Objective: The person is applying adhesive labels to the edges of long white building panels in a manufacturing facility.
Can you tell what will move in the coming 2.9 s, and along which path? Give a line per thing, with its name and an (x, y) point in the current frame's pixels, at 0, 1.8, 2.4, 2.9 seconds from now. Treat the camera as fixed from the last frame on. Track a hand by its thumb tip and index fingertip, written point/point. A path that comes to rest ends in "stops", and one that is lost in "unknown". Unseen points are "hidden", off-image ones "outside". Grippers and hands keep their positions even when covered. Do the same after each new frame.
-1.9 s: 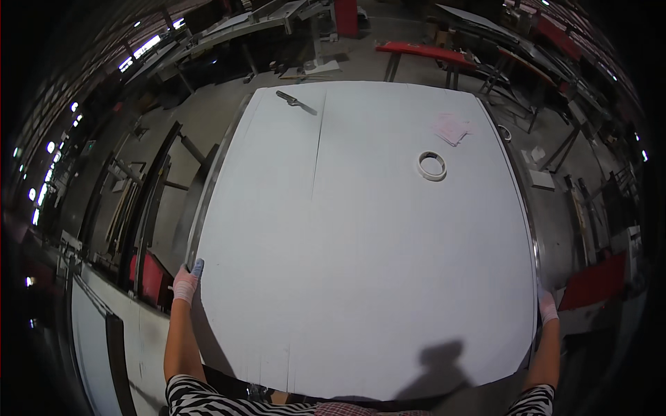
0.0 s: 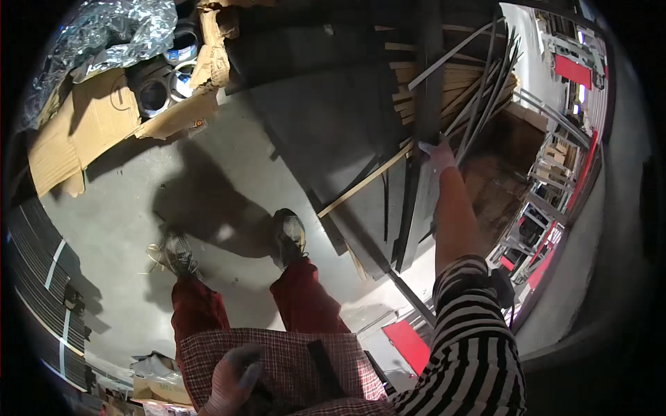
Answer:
long metal bar: (427, 135) hidden hidden outside
right hand: (425, 145)/(446, 136) outside outside/(424, 405) (427, 396)/(424, 387)

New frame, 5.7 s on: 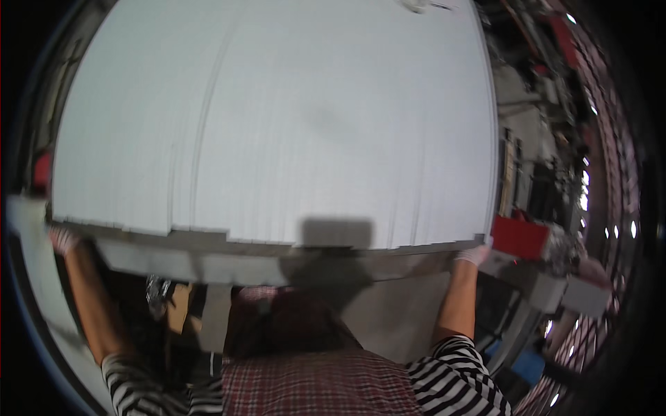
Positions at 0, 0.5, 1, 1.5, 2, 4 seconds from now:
long metal bar: (281, 260) (212, 245) (193, 229) (188, 235) (186, 206) hidden
batch of long white panels: (286, 114) (239, 106) (233, 98) (235, 74) (244, 71) (264, 18)
left hand: (45, 219)/(43, 214) (29, 228)/(33, 214) (23, 225)/(27, 207) (29, 221)/(34, 204) (29, 215)/(35, 204) (276, 278)/(281, 276)
right hand: (483, 229)/(474, 219) (475, 217)/(466, 208) (467, 212)/(458, 203) (476, 234)/(468, 226) (473, 213)/(468, 206) (378, 291)/(376, 283)

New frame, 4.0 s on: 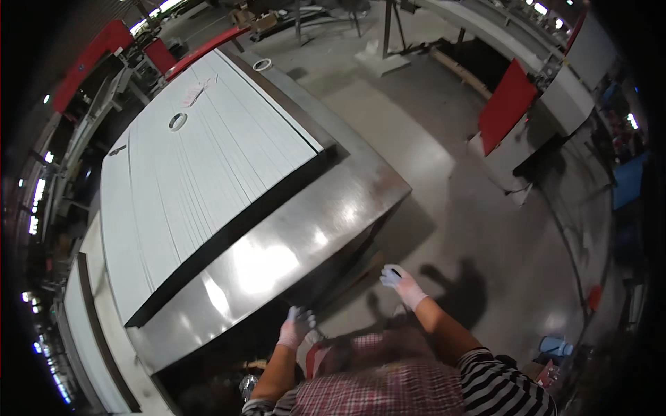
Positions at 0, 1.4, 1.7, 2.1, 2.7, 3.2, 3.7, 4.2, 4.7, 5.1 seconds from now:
batch of long white panels: (193, 182) (193, 182) (193, 182) (193, 182) (193, 182) (193, 182) (193, 182) (193, 182) (193, 182) (184, 170)
dark metal squaring bar: (286, 102) (286, 102) (286, 102) (263, 113) (254, 93) (255, 68) (250, 60) (250, 59) (255, 63) (246, 68)
gray metal squaring bar: (106, 282) (106, 282) (106, 282) (106, 282) (106, 282) (106, 282) (106, 282) (106, 282) (108, 216) (108, 230)
left hand: (291, 311)/(302, 309) (391, 83)/(395, 88) (311, 77)/(313, 78) (270, 114)/(269, 117) (253, 87)/(260, 103) (249, 67)/(263, 79) (256, 63)/(258, 79) (261, 61)/(271, 70) (265, 53)/(274, 58) (259, 58)/(266, 66)
right hand: (388, 272)/(386, 266) (492, 132)/(493, 135) (448, 66)/(450, 69) (399, 47)/(400, 51) (309, 28)/(310, 30) (244, 49)/(244, 53) (182, 72)/(179, 74) (152, 106)/(153, 109) (115, 185)/(116, 189) (112, 189)/(113, 192)

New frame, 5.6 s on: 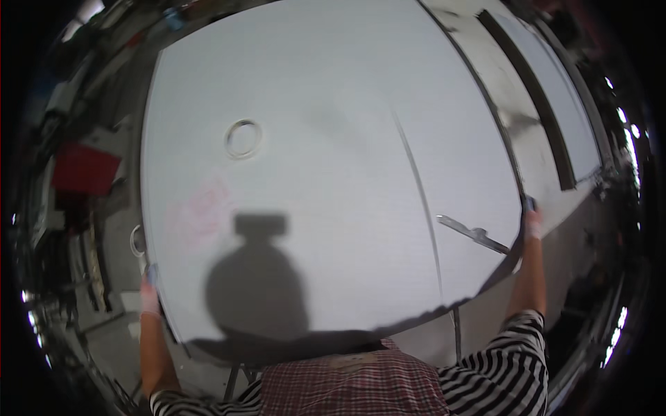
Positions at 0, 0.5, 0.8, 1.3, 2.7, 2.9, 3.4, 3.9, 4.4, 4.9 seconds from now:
batch of long white panels: (328, 172) (308, 180) stops
dark metal squaring bar: (129, 218) (131, 233) stops
metal knife: (475, 235) (446, 210) (448, 216) (481, 234) hidden hidden hidden hidden hidden hidden
stack of red-printed labels: (201, 212) (201, 212) (201, 212) (201, 212) (227, 231) (218, 223) (201, 280) (197, 332) (203, 345) (166, 329)
left hand: (148, 275)/(150, 268) (244, 223)/(239, 193) (406, 220)/(405, 179) (426, 249)/(420, 193) (224, 247)/(203, 209) (214, 242)/(200, 212) (198, 311)/(202, 283) (169, 341)/(188, 334) (183, 354)/(196, 342) (158, 341)/(158, 325)
right hand: (526, 196)/(525, 193) (470, 232)/(470, 217) (466, 235)/(467, 226) (472, 262)/(473, 253) (208, 302)/(215, 282) (218, 327)/(221, 308) (223, 329)/(251, 294) (193, 353)/(207, 333) (207, 357)/(224, 345) (223, 347)/(232, 346)

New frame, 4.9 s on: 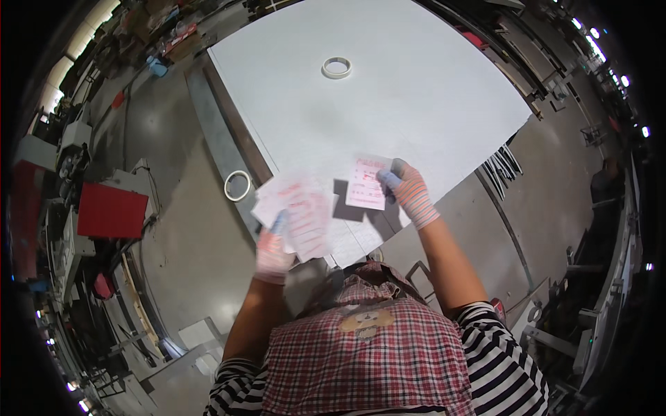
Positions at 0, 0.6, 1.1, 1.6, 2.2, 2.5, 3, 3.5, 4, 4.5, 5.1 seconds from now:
stack of red-printed labels: (297, 213) (279, 225) (278, 222) (282, 231) (334, 210) (337, 218) (367, 204) (361, 202) (383, 195) (390, 185) (474, 138)
red-printed label: (368, 182) (344, 203) (321, 224) stops
red-printed label: hidden (309, 225) (351, 199) hidden hidden hidden hidden hidden hidden hidden (364, 200)
red-printed label: hidden hidden hidden (316, 201) (342, 203) (354, 203) stops
red-printed label: hidden hidden hidden hidden (358, 173) (374, 174) hidden hidden hidden hidden hidden
red-printed label: hidden hidden hidden hidden hidden hidden (369, 189) (384, 181) (396, 175) (407, 169) (407, 169)
left hand: (292, 224)/(290, 207) (283, 237)/(279, 219) (278, 229)/(278, 216) (291, 233)/(289, 211) (339, 220)/(330, 202) (327, 241)/(312, 225) (361, 225)/(348, 196) (351, 228)/(341, 205) (374, 212)/(363, 194) (378, 207)/(371, 189) (456, 159)/(443, 156)
right hand: (376, 175)/(381, 181) (312, 214)/(327, 198) (355, 188)/(365, 175) (316, 210)/(327, 202) (371, 170)/(365, 179) (380, 167)/(379, 163) (386, 178)/(372, 156) (383, 168)/(383, 134) (407, 163)/(408, 139) (439, 142)/(438, 123) (456, 138)/(449, 136)

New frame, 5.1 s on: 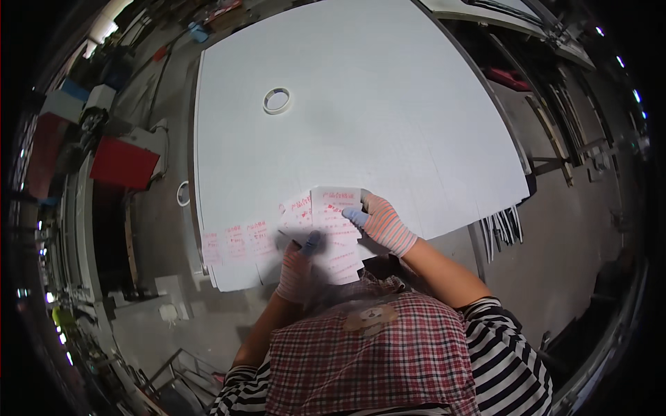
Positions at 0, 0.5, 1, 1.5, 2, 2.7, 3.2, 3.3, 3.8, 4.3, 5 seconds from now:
stack of red-printed labels: (317, 234) (287, 221) (316, 227) (316, 220) (333, 215) (426, 203) (432, 193) (422, 189) (417, 189) (427, 179) (453, 174)
red-printed label: (336, 210) (366, 200) (365, 204) (363, 209) hidden hidden hidden hidden hidden hidden hidden
red-printed label: hidden hidden (340, 213) (396, 196) hidden hidden hidden hidden hidden hidden hidden
red-printed label: hidden hidden hidden hidden hidden (422, 194) (459, 168) (462, 167) (464, 173) (464, 173) hidden
red-printed label: hidden hidden hidden hidden hidden hidden hidden hidden (431, 188) (473, 167) (474, 162)
left hand: (320, 242)/(321, 229) (282, 232)/(293, 226) (318, 243)/(309, 224) (320, 242)/(313, 220) (336, 226)/(330, 206) (436, 207)/(430, 197) (429, 198)/(429, 194) (416, 201)/(413, 196) (410, 194)/(409, 189) (429, 180)/(424, 172) (455, 174)/(447, 160)
right hand: (343, 214)/(350, 205) (373, 190)/(374, 188) (343, 224)/(353, 196) (403, 202)/(414, 171) (394, 201)/(404, 173) (432, 201)/(437, 175) (468, 164)/(460, 165) (470, 163)/(464, 165) (451, 187)/(457, 183) (480, 172)/(490, 162) (500, 164)/(498, 165)

